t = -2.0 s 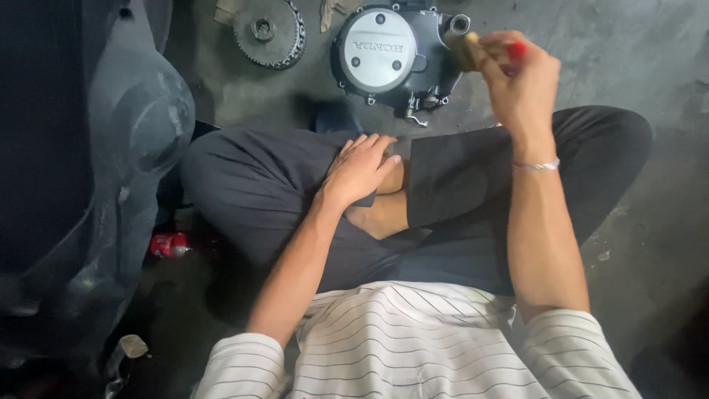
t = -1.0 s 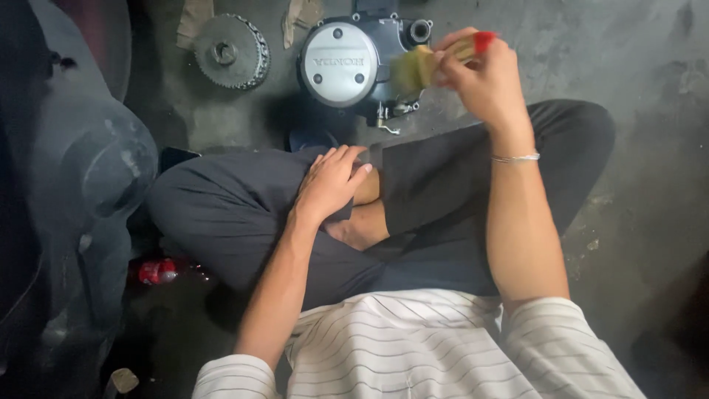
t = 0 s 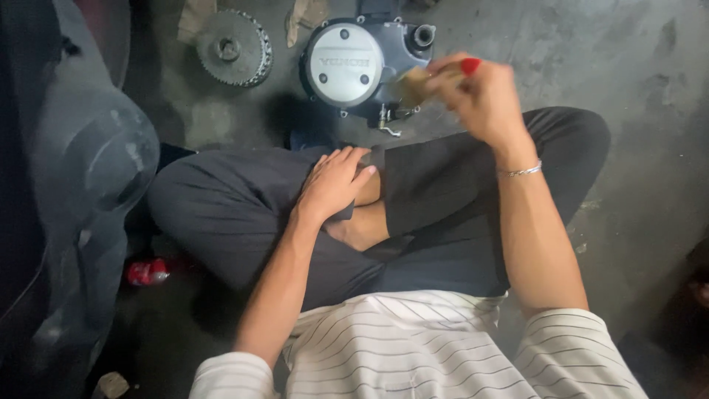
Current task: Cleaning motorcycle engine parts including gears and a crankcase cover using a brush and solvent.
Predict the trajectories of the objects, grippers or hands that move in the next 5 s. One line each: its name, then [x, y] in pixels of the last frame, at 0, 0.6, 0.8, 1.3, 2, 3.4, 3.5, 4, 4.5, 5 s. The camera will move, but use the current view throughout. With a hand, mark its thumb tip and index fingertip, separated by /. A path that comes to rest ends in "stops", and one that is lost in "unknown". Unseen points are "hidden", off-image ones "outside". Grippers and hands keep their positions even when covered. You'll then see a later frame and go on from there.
wooden paintbrush with red tip: [435, 80] [429, 66] [432, 62] [430, 62] [427, 62] [451, 47] [440, 53] [438, 63] [438, 69] [439, 69]
right hand: [441, 78]/[437, 67] [435, 73]/[432, 62] [439, 63]/[439, 49] [452, 63]/[445, 50] [453, 60]/[446, 47] [442, 47]/[458, 39] [441, 45]/[453, 39] [441, 54]/[446, 48] [435, 59]/[442, 60] [441, 63]/[442, 56]

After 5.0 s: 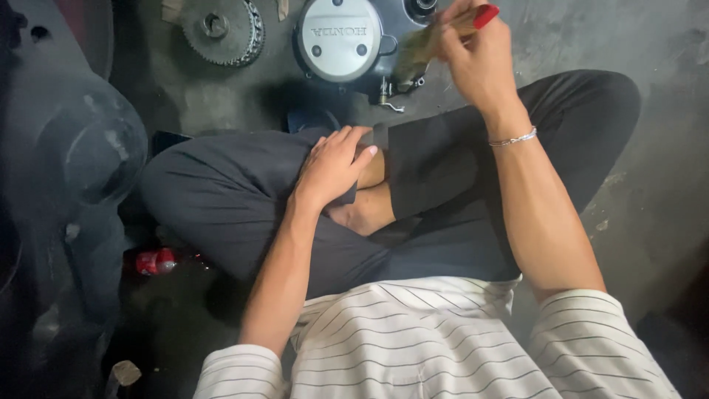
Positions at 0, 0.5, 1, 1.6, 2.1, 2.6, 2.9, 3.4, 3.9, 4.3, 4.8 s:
wooden paintbrush with red tip: [443, 38] [449, 17] [452, 21] [452, 25] [466, 30] [462, 26] [457, 44] [455, 52] [466, 46] [451, 44] [437, 37]
right hand: [445, 31]/[446, 23] [448, 20]/[450, 10] [454, 15]/[453, 13] [449, 20]/[448, 18] [466, 23]/[465, 21] [468, 13]/[466, 12] [459, 36]/[457, 34] [453, 46]/[455, 44] [465, 36]/[464, 35] [449, 38]/[450, 36] [439, 30]/[442, 28]

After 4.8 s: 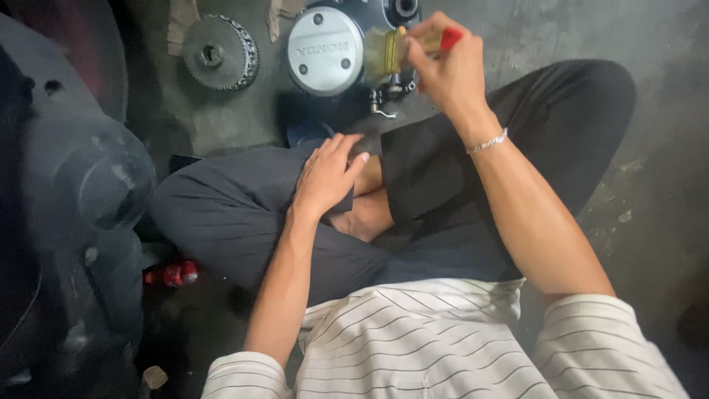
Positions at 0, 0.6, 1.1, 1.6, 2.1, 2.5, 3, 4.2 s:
wooden paintbrush with red tip: [410, 48] [433, 36] [380, 35] [418, 91] [368, 31] [409, 83] [432, 61] [433, 63]
left hand: [364, 157]/[359, 138] [337, 80]/[299, 5] [347, 83]/[306, 10] [348, 86]/[308, 14] stops
right hand: [410, 41]/[413, 39] [429, 36]/[437, 23] [393, 72]/[369, 27] [427, 109]/[410, 90] [374, 55]/[358, 23] [416, 109]/[396, 84] [424, 79]/[418, 54] [431, 65]/[428, 52]

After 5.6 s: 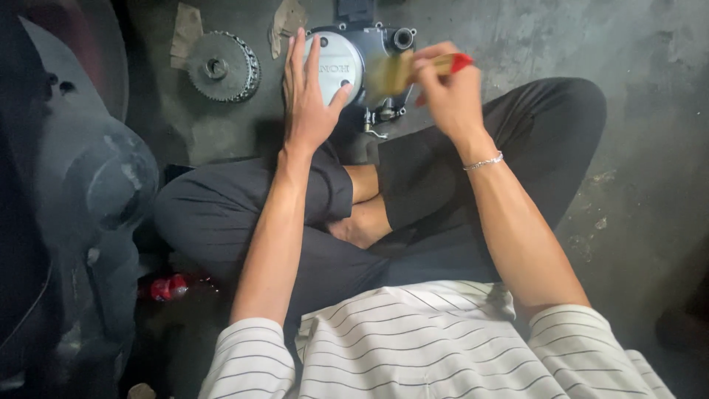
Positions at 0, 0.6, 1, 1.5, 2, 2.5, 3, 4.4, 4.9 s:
wooden paintbrush with red tip: [419, 69] [435, 62] [436, 55] [428, 57] [438, 58] [448, 51] [455, 47] [457, 39] [434, 62]
black and silver Honda crankcase cover: [354, 74] [351, 71] [351, 71] [351, 71] [342, 77] [327, 78] [338, 61] [345, 75] [329, 78]
left hand: [347, 88]/[315, 38] [355, 112]/[309, 41] [372, 137]/[346, 116] [365, 124]/[367, 128] [371, 126]/[368, 127] [335, 109]/[336, 104] [379, 68]/[379, 65] [358, 118]/[348, 104] [310, 96]/[296, 84]
right hand: [425, 59]/[422, 59] [436, 54]/[435, 53] [433, 47]/[431, 47] [432, 45]/[431, 44] [447, 46]/[443, 45] [458, 42]/[452, 41] [477, 37]/[463, 38] [458, 34]/[459, 31] [448, 46]/[443, 48]

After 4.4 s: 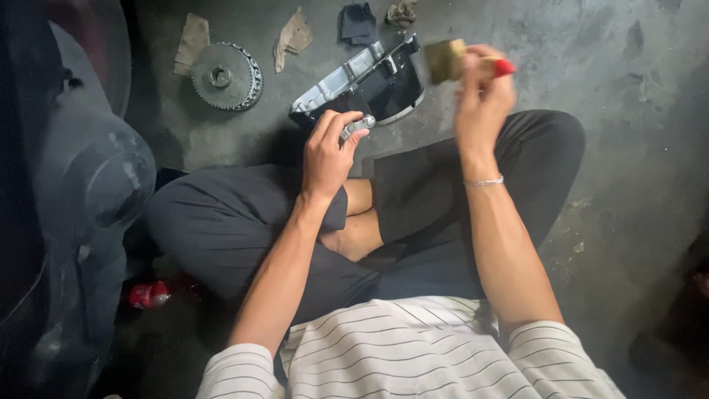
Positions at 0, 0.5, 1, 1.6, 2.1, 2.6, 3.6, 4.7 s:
wooden paintbrush with red tip: [465, 63] [443, 83] [415, 97] [427, 94] [411, 108] stops
black and silver Honda crankcase cover: [360, 89] [343, 90] [337, 83] [331, 95] [329, 92] [332, 93] [336, 93] [350, 93]
left hand: [367, 131]/[357, 116] [321, 106]/[308, 94] [300, 99]/[288, 93] [286, 137]/[275, 126] [268, 127]/[267, 118] [260, 106]/[261, 105] [279, 119]/[273, 105] [294, 121]/[280, 105]
right hand: [468, 59]/[468, 56] [457, 69]/[452, 70] [424, 84]/[420, 84] [435, 77]/[430, 81] [409, 93]/[411, 96] stops

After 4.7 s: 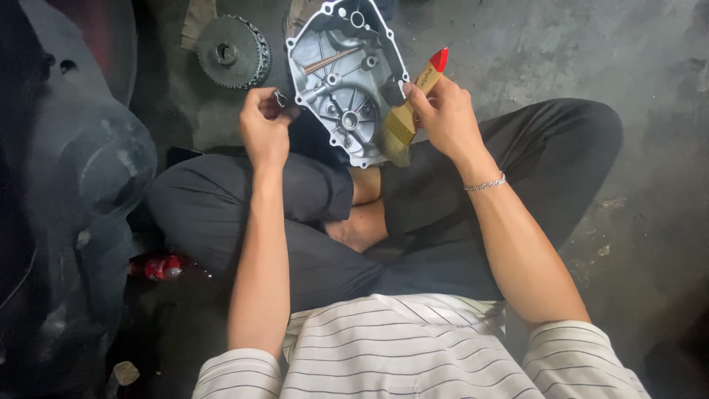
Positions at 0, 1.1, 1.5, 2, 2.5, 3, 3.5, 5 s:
wooden paintbrush with red tip: [413, 105] [406, 70] [390, 94] [390, 98] [393, 104] [416, 84] [406, 87] [393, 82]
black and silver Honda crankcase cover: [349, 84] [370, 85] [355, 78] [353, 78] [362, 78] [364, 82] [369, 86] [330, 84]
left hand: [293, 111]/[278, 95] [301, 107]/[306, 101] [319, 104]/[307, 90] [316, 96]/[295, 82] [309, 101]/[303, 82] [311, 102]/[305, 86] [324, 107]/[318, 95] [302, 105]/[266, 96]
right hand: [407, 87]/[413, 92] [410, 74]/[410, 64] [395, 102]/[391, 88] [394, 102]/[390, 89] [397, 102]/[394, 94] [413, 84]/[414, 79] [406, 84]/[406, 77] [413, 82]/[404, 71]

